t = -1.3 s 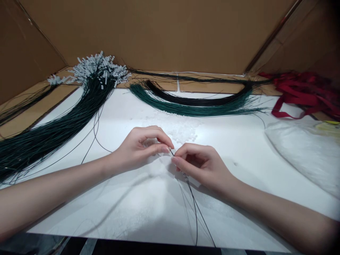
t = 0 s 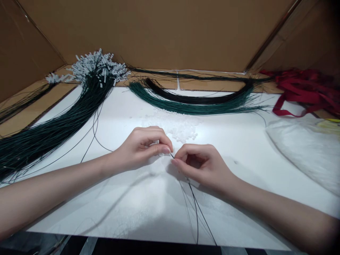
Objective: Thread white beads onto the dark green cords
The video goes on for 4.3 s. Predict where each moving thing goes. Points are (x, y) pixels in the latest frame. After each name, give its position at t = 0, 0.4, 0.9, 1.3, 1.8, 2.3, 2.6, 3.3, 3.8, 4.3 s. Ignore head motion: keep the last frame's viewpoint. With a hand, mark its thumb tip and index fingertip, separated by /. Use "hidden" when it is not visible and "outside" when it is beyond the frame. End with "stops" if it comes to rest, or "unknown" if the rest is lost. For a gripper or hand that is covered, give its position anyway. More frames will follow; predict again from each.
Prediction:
right hand: (172, 163)/(177, 170) (173, 163)/(178, 169) (172, 160)/(177, 166) (173, 157)/(177, 165) (173, 155)/(180, 165) (173, 155)/(175, 163) stops

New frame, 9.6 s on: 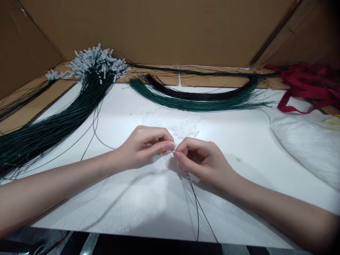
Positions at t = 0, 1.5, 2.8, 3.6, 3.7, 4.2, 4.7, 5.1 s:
right hand: (175, 154)/(181, 163) (175, 151)/(180, 160) (174, 149)/(175, 156) (174, 152)/(175, 162) stops

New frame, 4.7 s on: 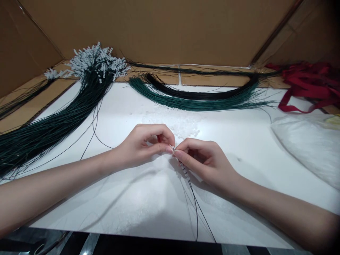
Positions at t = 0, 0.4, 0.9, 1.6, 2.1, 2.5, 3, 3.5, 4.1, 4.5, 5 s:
left hand: (175, 149)/(172, 149) (176, 150)/(173, 149) (175, 150)/(173, 149) (176, 150)/(174, 150) (177, 153)/(174, 150) (176, 153)/(175, 151) (176, 153)/(177, 146) (174, 149)/(180, 134) (172, 151)/(177, 136) (172, 148)/(178, 138) (171, 150)/(175, 140)
right hand: (174, 152)/(177, 163) (175, 152)/(177, 163) (175, 152)/(177, 163) (175, 152)/(179, 164) (176, 152)/(179, 162) (175, 151)/(177, 162) (174, 150)/(178, 155) (173, 151)/(175, 148) (173, 152)/(177, 149) (172, 152)/(176, 150) (176, 146)/(175, 153)

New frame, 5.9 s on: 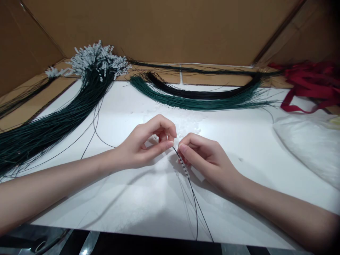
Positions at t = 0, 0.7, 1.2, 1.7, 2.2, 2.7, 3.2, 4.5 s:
small white bead: hidden hidden hidden hidden (169, 135) (171, 133) (173, 144) (174, 146)
left hand: (173, 147)/(174, 138) (173, 147)/(174, 139) (169, 140)/(172, 132) (160, 134)/(169, 132) (164, 133)/(170, 135) (167, 133)/(175, 133) (173, 146)/(179, 141) (174, 147)/(182, 144)
right hand: (179, 146)/(182, 159) (176, 148)/(180, 162) (172, 151)/(179, 160) (172, 153)/(180, 161) (174, 153)/(180, 162) stops

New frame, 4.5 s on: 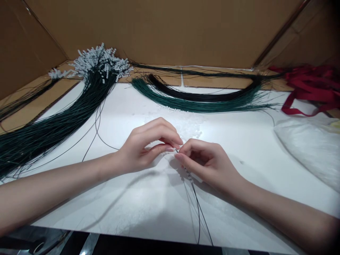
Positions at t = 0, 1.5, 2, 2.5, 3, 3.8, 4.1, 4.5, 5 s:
left hand: (175, 149)/(183, 147) (175, 150)/(185, 145) (176, 151)/(184, 145) (175, 151)/(184, 145) (175, 153)/(184, 143) (176, 154)/(185, 142) (176, 154)/(185, 140) stops

